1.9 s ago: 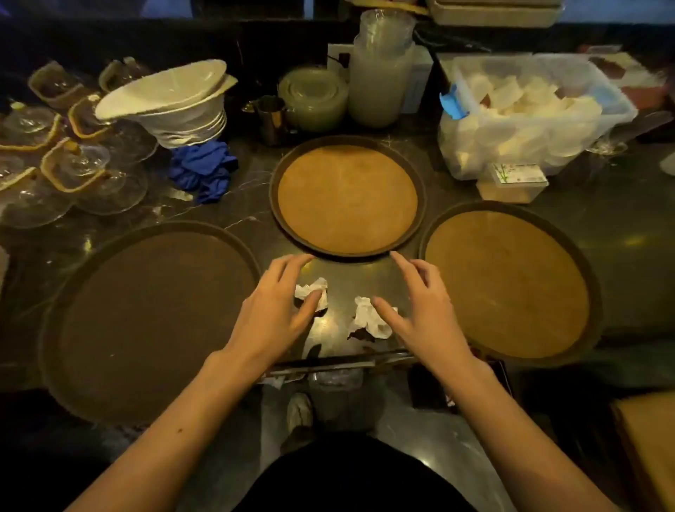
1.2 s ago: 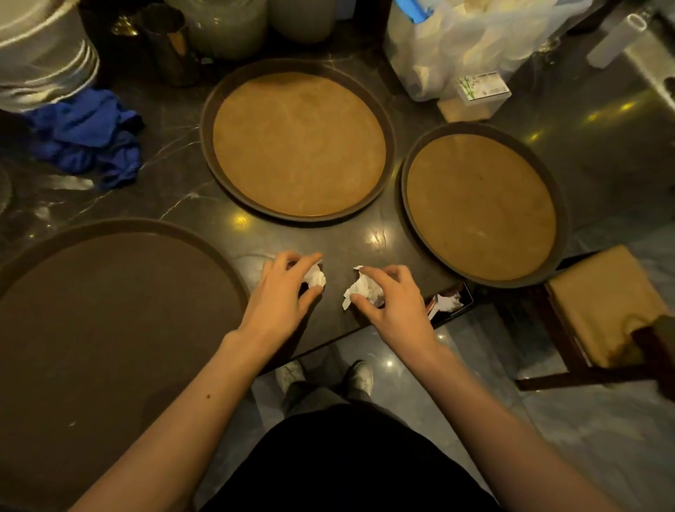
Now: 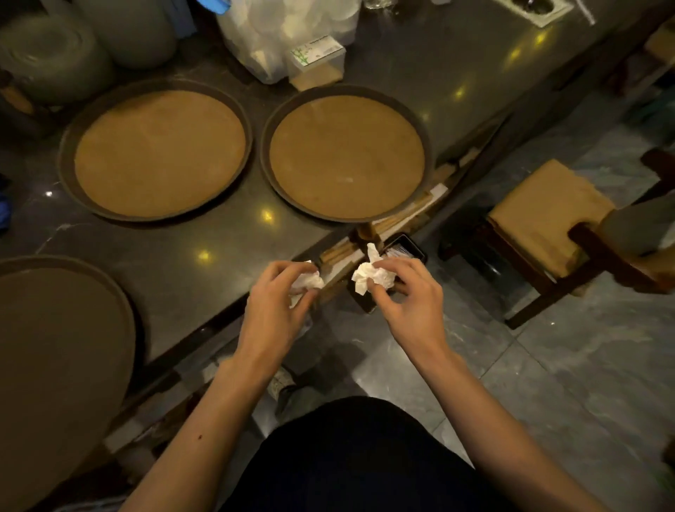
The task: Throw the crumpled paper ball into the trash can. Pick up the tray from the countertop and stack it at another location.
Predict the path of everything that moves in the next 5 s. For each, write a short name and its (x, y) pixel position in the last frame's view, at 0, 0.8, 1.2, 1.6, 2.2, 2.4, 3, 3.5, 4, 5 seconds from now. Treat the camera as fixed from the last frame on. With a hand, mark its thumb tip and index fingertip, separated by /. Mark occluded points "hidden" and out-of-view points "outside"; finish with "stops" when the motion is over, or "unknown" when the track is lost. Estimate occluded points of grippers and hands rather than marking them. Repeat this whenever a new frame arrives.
crumpled white paper ball: (307, 283) (507, 294) (481, 256) (485, 241) (440, 252) (415, 260) (395, 267) (404, 260) (437, 249) hidden
crumpled white paper ball: (372, 273) (564, 299) (525, 273) (515, 246) (468, 247) (443, 257) (414, 255) (412, 258) (412, 258) hidden
left hand: (327, 293)/(326, 272) (513, 303)/(517, 283) (491, 266)/(486, 244) (492, 247)/(486, 234) (444, 256)/(435, 252) (419, 261)/(407, 259) (398, 265)/(387, 266) (404, 262)/(393, 261) (449, 265)/(436, 266) (502, 275)/(455, 253)
right hand: (381, 283)/(383, 267) (558, 305)/(563, 290) (524, 277)/(525, 265) (518, 250)/(516, 240) (467, 251)/(468, 243) (444, 261)/(443, 254) (411, 257)/(411, 253) (422, 260)/(420, 253) (469, 257)/(462, 248) (515, 253)/(501, 211)

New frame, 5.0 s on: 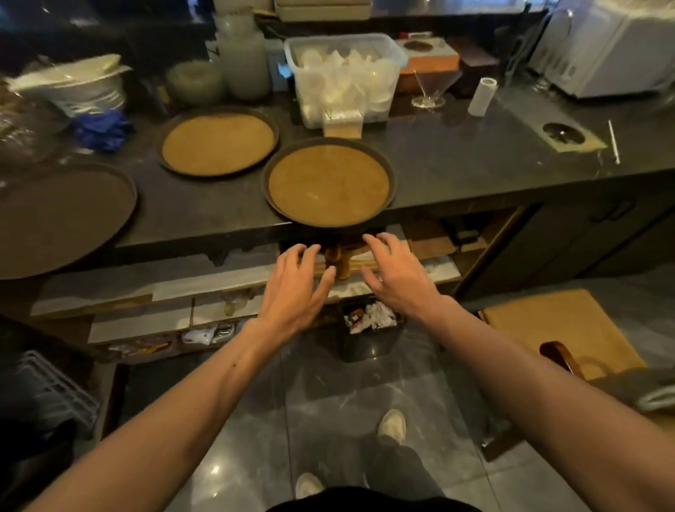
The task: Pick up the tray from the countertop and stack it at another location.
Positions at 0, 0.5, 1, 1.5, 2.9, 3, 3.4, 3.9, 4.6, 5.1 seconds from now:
round tray with tan liner: (329, 183) (329, 183) (329, 183) (328, 191) (151, 273) (130, 281) (85, 286) (83, 237) (75, 228) (75, 231)
left hand: (330, 263)/(315, 242) (314, 184)/(295, 175) (286, 180)/(263, 178) (282, 178)/(259, 177) (57, 299)/(11, 318) (20, 315)/outside outside outside outside outside
right hand: (361, 263)/(367, 231) (361, 180)/(369, 155) (374, 171)/(384, 154) (369, 175)/(393, 174) (188, 213)/(206, 196) (165, 223)/(185, 203) (122, 221)/(145, 201) (111, 185)/(136, 173) (102, 174)/(120, 161) (102, 178)/(117, 164)

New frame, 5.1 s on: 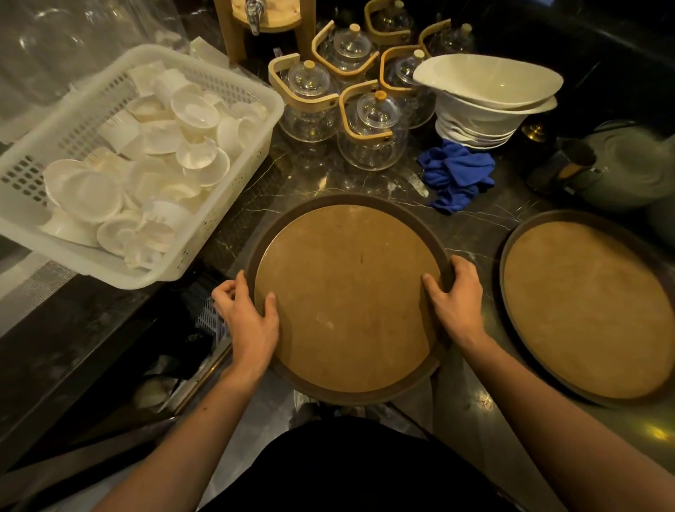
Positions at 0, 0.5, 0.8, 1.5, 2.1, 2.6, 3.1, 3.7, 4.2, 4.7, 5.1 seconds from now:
round tray with tan liner: (349, 299) (349, 296) (347, 294) (291, 279) (291, 279) (291, 279) (291, 279) (291, 279) (291, 279) hidden hidden
round tray with tan liner: (591, 307) (591, 307) (591, 307) (591, 307) (591, 307) (590, 307) (612, 322) (627, 354) (463, 338) (367, 322) (368, 316)
left hand: (272, 291)/(240, 270) (272, 292)/(236, 268) (274, 296)/(246, 266) (484, 322)/(464, 286) (565, 294)/(526, 250) (538, 271)/(500, 243) (551, 277)/(516, 250) (540, 306)/(497, 272) (376, 286)/(336, 251) (279, 284)/(242, 258) (286, 297)/(250, 278)
right hand: (426, 273)/(450, 255) (431, 283)/(458, 265) (433, 295)/(460, 275) (566, 335)/(593, 303) outside (661, 328)/outside outside outside (574, 346)/(627, 336) (465, 318)/(514, 305) (446, 299)/(484, 284)

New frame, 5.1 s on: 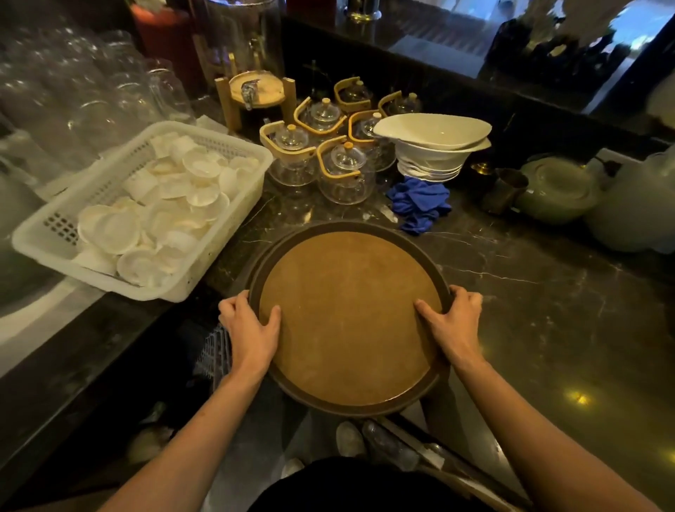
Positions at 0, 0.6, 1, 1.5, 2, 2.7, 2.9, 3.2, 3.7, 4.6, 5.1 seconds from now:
round tray with tan liner: (349, 318) (342, 312) (337, 308) (340, 307) (345, 313) outside outside hidden hidden hidden hidden
left hand: (277, 305)/(246, 291) (270, 309)/(239, 300) (268, 306)/(237, 297) (266, 302)/(238, 304) (267, 322)/(242, 337) outside unknown
right hand: (416, 299)/(448, 286) (399, 290)/(425, 276) (394, 283)/(420, 269) (396, 280)/(420, 264) (394, 281)/(414, 257) outside/(197, 426) outside unknown

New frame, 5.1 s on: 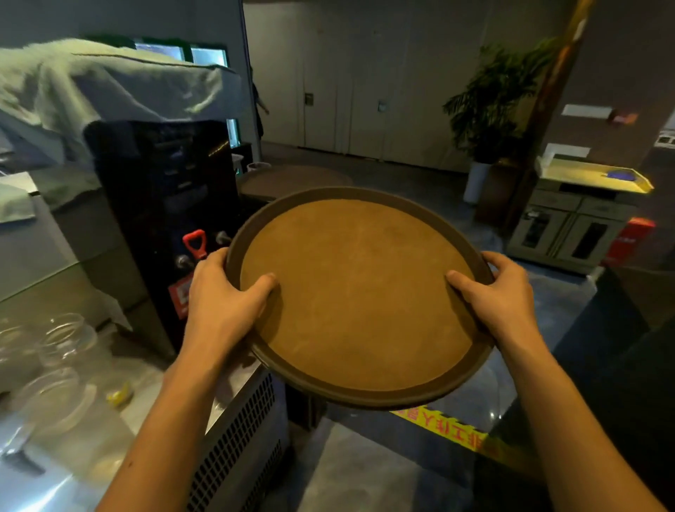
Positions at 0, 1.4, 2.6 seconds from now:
round tray with tan liner: (359, 296) (313, 182) (298, 164)
left hand: (280, 268)/(238, 240) (285, 180)/(260, 177) (307, 178)/(288, 171)
right hand: (445, 268)/(476, 249) (335, 166)/(337, 161) (342, 176)/(350, 169)

